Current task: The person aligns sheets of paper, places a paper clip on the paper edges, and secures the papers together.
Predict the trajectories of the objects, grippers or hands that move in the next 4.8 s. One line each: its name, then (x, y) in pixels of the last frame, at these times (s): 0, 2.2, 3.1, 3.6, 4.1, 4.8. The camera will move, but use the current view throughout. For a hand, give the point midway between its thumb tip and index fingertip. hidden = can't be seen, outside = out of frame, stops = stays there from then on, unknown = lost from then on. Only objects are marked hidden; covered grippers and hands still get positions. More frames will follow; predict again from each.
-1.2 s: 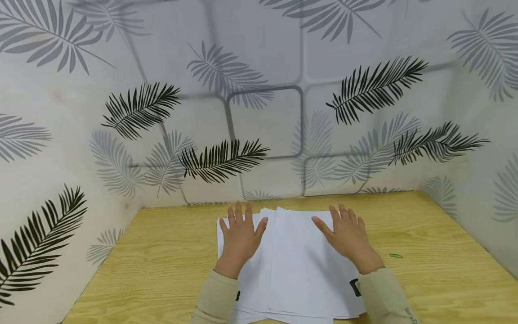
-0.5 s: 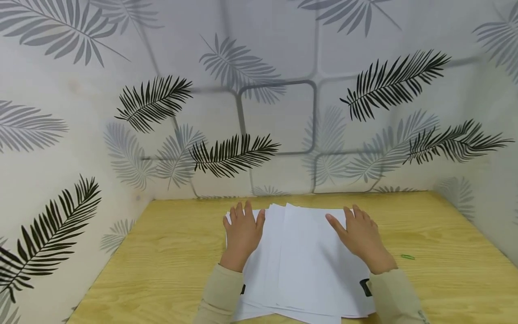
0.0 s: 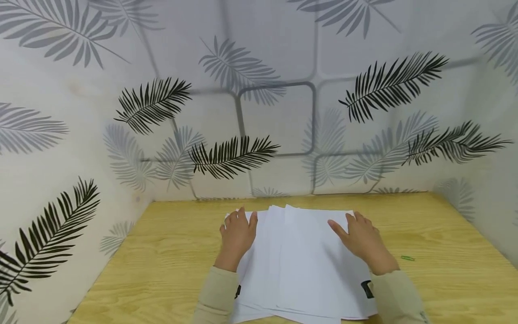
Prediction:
left hand: (251, 207) (241, 228) stops
right hand: (333, 214) (350, 234) (350, 236) (349, 236) (347, 235) (344, 235)

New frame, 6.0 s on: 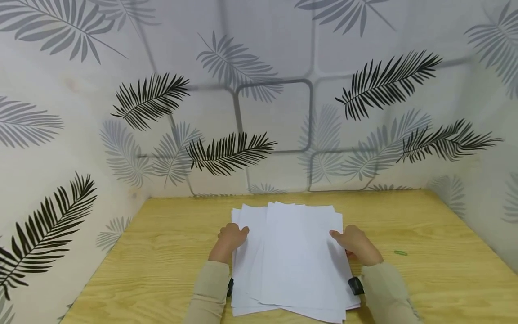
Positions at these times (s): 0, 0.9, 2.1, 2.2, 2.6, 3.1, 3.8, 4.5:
left hand: (245, 224) (250, 224) (253, 221) (254, 221) (254, 222) (255, 222) (255, 222) (259, 228)

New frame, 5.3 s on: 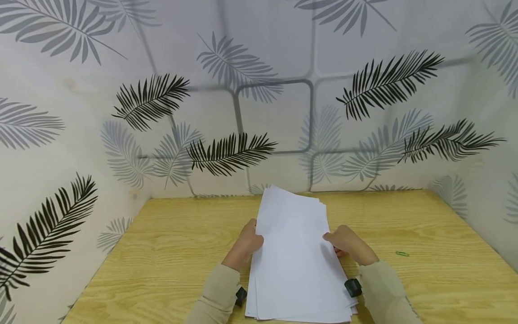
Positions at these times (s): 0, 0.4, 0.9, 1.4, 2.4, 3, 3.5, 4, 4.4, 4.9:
stack of white paper sheets: (295, 256) (296, 252) (298, 244) (298, 224) (296, 191) (296, 196) stops
left hand: (260, 224) (261, 223) (262, 218) (263, 200) (262, 189) (261, 192) (263, 193) stops
right hand: (324, 234) (326, 235) (327, 227) (327, 203) (329, 187) (326, 191) (326, 192) (323, 192) (321, 193) (320, 194)

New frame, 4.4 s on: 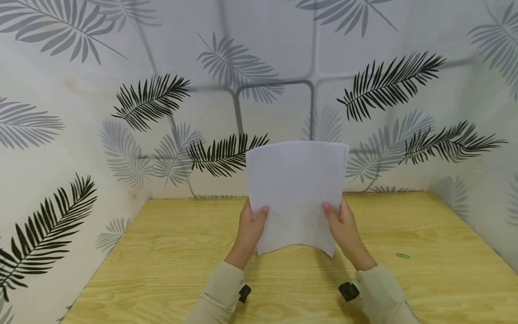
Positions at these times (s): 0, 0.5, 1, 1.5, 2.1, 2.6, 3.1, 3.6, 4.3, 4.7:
stack of white paper sheets: (296, 197) (296, 199) (295, 198) (296, 200) (298, 203) (298, 204) (299, 216) (302, 235) (303, 245) (305, 248)
right hand: (321, 194) (320, 196) (317, 199) (320, 197) (327, 187) (325, 188) (325, 190) (326, 201) (326, 209) (327, 211)

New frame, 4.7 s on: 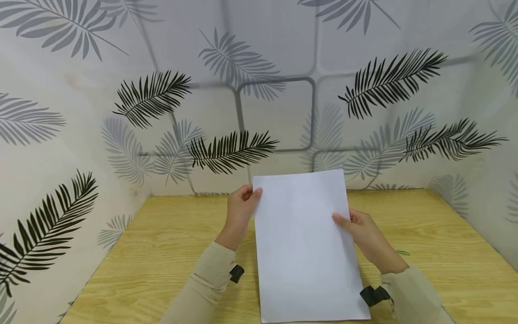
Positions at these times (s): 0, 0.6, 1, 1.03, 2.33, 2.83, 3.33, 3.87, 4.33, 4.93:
green paper clip: (403, 253) (403, 253) hidden hidden hidden hidden hidden (386, 216) (382, 199) (373, 188)
right hand: (328, 208) (330, 211) (338, 215) (339, 215) unknown

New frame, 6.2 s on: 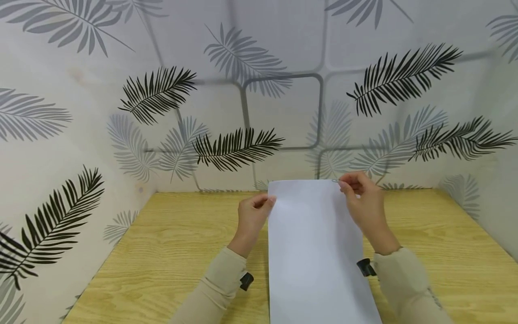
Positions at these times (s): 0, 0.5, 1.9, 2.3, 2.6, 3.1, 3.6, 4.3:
green paper clip: (336, 181) (323, 181) (296, 183) (293, 185) (292, 185) (293, 185) (296, 186) (298, 188)
left hand: (276, 195) (278, 196) (281, 197) (282, 198) (284, 198) stops
right hand: (336, 180) (323, 179) (298, 180) (296, 182) (295, 182) (296, 181) (299, 182) (299, 184)

